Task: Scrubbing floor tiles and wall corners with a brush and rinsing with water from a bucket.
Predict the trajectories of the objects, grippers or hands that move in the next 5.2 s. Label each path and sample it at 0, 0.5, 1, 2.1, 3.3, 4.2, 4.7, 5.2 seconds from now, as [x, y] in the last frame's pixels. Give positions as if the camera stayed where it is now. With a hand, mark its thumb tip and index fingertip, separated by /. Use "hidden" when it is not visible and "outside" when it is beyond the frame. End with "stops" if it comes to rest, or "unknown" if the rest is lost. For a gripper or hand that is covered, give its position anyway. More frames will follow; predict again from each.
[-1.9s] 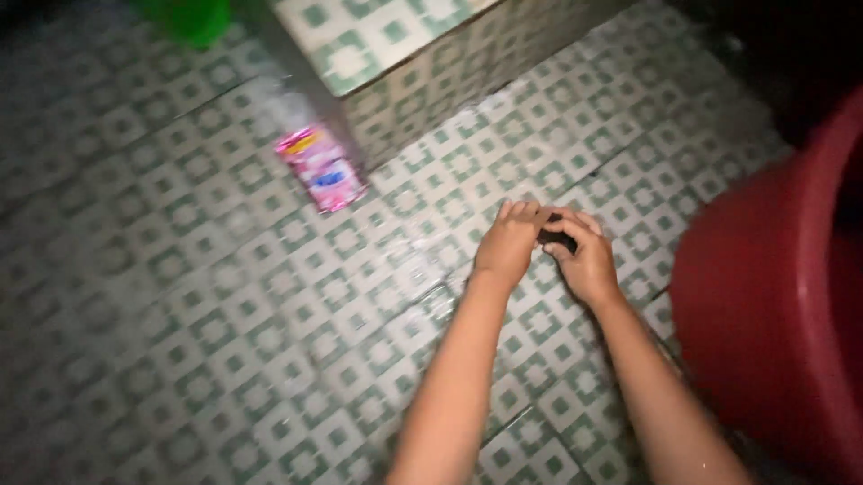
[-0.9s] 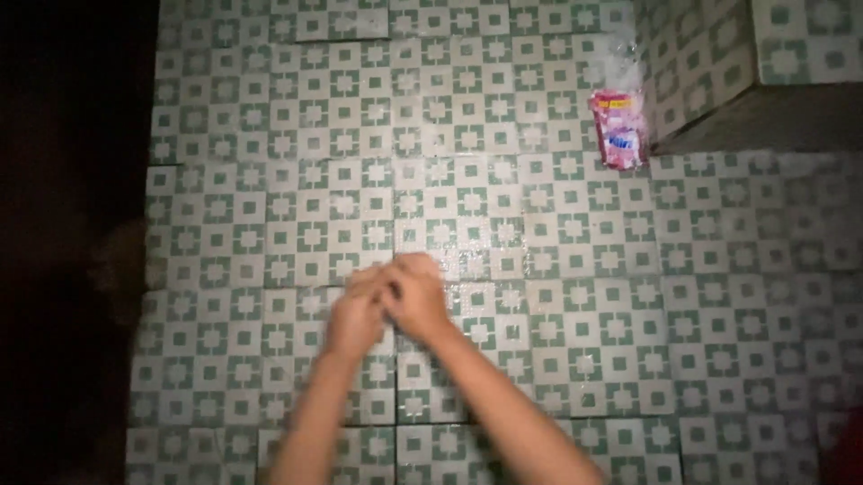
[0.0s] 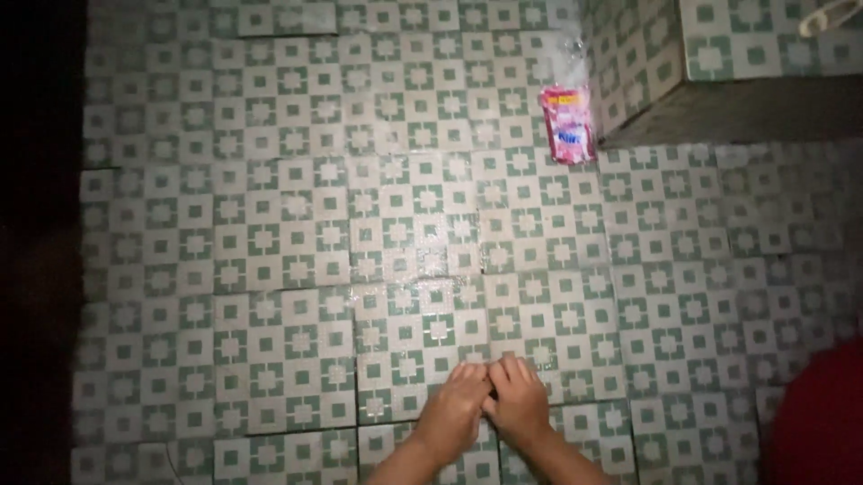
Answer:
small dark scrub brush: [491, 388] [493, 328] [384, 277] [429, 424] [354, 420] [297, 433] [372, 428] [154, 452]
left hand: [472, 391]/[494, 381] [474, 337]/[485, 318] [376, 298]/[386, 274] [412, 426]/[421, 427] [353, 432]/[362, 441] [265, 459]/[280, 450] [355, 448]/[359, 428] [150, 482]/[164, 453]
right hand: [480, 382]/[491, 376] [484, 329]/[488, 323] [371, 280]/[384, 271] [413, 420]/[424, 409] [363, 407]/[361, 395] [309, 410]/[313, 412] [365, 412]/[363, 394] [172, 437]/[170, 426]

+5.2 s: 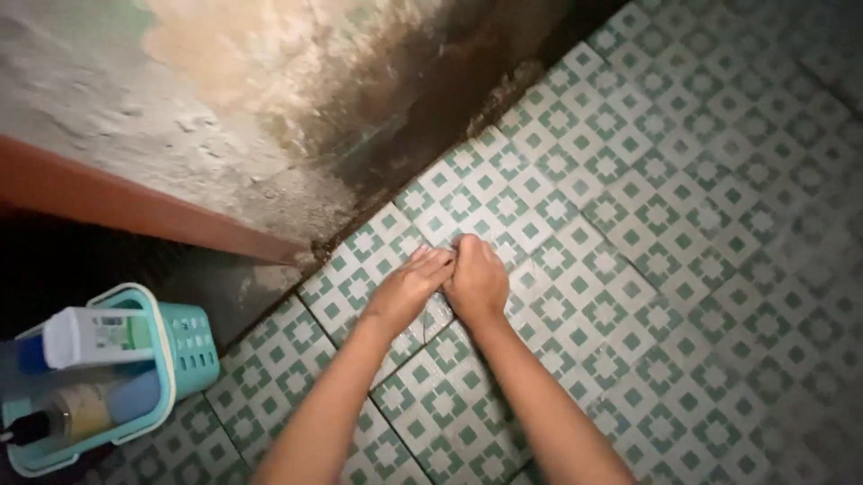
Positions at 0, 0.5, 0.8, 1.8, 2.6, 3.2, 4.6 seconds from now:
small dark scrub brush: [452, 263] [423, 228] [403, 308] [342, 338] [597, 358] [561, 395] hidden
left hand: [448, 282]/[467, 273] [365, 308]/[360, 276] [315, 331]/[309, 295] [334, 325]/[322, 286] [575, 290]/[596, 251] [643, 310]/[664, 272] [622, 282]/[640, 240]
right hand: [460, 265]/[461, 255] [420, 259]/[433, 240] [387, 323]/[403, 341] [333, 335]/[344, 330] [564, 383]/[568, 365] [547, 400]/[559, 413] [472, 356]/[470, 354]

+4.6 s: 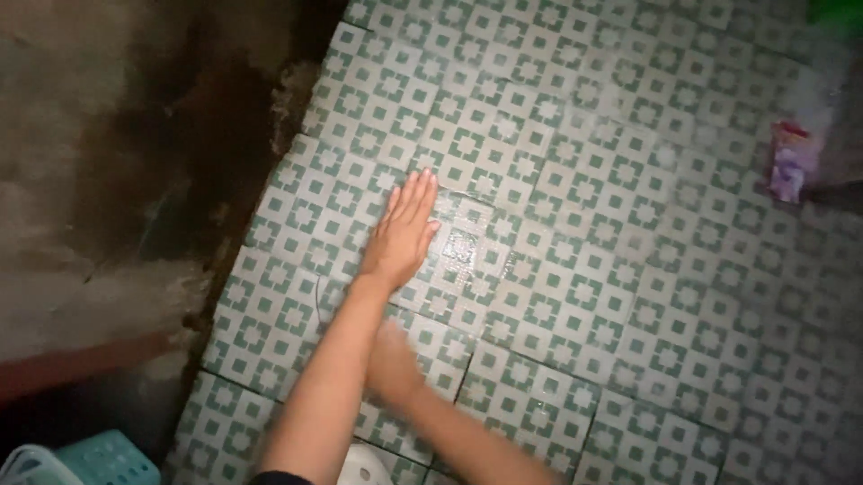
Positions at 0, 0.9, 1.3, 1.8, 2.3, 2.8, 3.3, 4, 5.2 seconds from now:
small dark scrub brush: hidden [788, 399] [748, 430] outside outside outside outside outside outside
left hand: [438, 225]/[436, 183] [679, 328]/[710, 304] [728, 353]/[765, 326] [718, 363]/[745, 342] [718, 365]/[744, 343] [727, 384]/[768, 371] outside outside outside
right hand: [355, 347]/[359, 344] [772, 387]/[764, 398] [747, 428]/[761, 413] outside outside outside outside outside outside

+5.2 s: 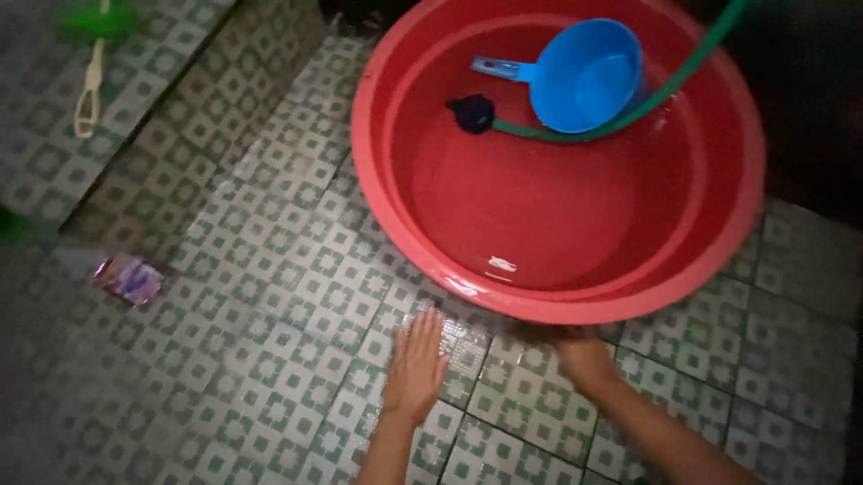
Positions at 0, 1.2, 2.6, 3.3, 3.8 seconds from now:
small dark scrub brush: [542, 333] [604, 313] [543, 333] [756, 182] [731, 279]
blue plastic water dipper: [585, 77] [585, 77] [585, 77] [585, 77] [561, 86]
left hand: [447, 356]/[439, 319] [543, 366]/[543, 331] [602, 398]/[647, 380] [600, 349]/[664, 354] [549, 196]/[591, 146]
right hand: [539, 329]/[551, 326] [613, 319]/[609, 307] [591, 342]/[583, 329] [838, 166]/[844, 122] [596, 70]/[621, 39]

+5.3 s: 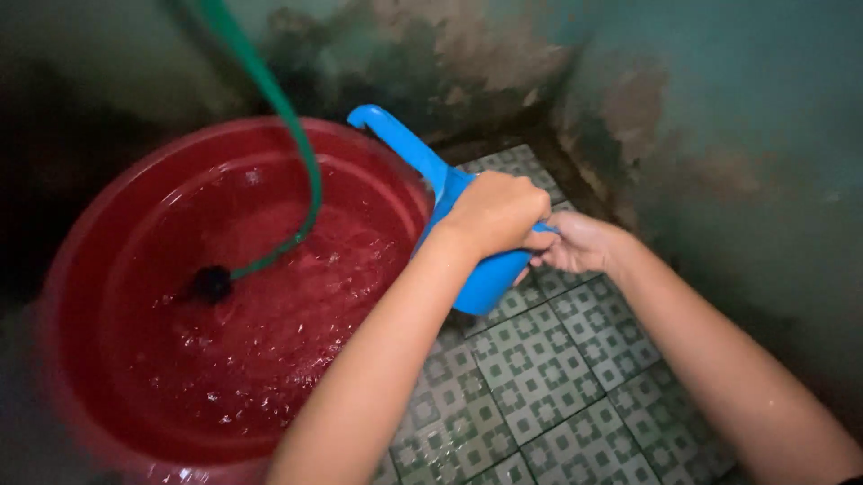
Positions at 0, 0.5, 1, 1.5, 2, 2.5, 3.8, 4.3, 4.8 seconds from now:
blue plastic water dipper: [479, 249] [526, 253] [542, 233] [566, 229] [576, 227] [569, 208] [318, 300] stops
left hand: [555, 234]/[518, 223] [540, 225]/[534, 215] [531, 229]/[518, 239] [503, 234]/[514, 219] [532, 254]/[538, 243] [536, 247]/[539, 237] [520, 242]/[507, 201] [563, 186]/[566, 147] [565, 175]/[571, 133]
right hand: [517, 232]/[513, 244] [559, 257]/[556, 267] [586, 250]/[593, 218] [573, 251]/[589, 249] [570, 238]/[573, 240] [580, 224]/[579, 231] [617, 281]/[633, 243] unknown

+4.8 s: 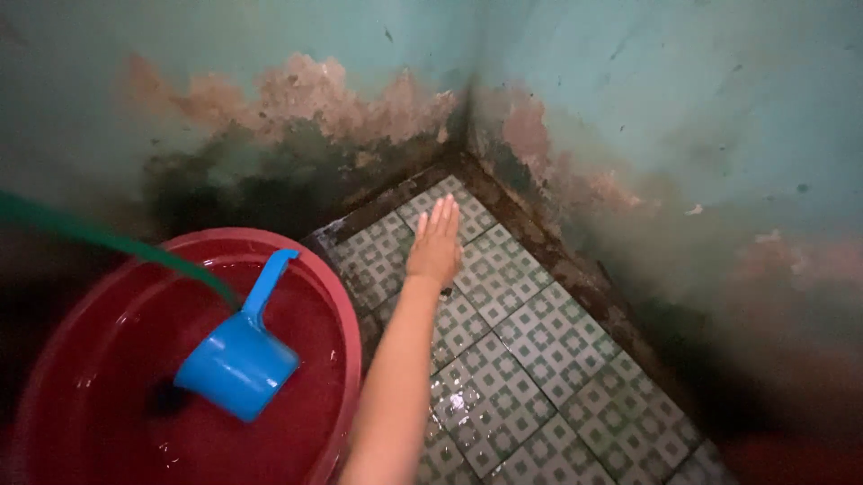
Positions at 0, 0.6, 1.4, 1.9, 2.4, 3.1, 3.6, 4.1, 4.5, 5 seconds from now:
small dark scrub brush: [444, 290] [444, 290] [435, 285] [386, 361] [396, 311] [337, 257] [331, 244] [334, 250] [359, 220] [361, 287]
left hand: [459, 245]/[454, 205] [482, 237]/[476, 194] [445, 297]/[437, 263] [357, 270]/[358, 230] [345, 246]/[340, 216] [326, 237]/[300, 206] [322, 237]/[301, 206] [322, 237]/[304, 205] [317, 241]/[304, 203] [325, 236]/[307, 204]

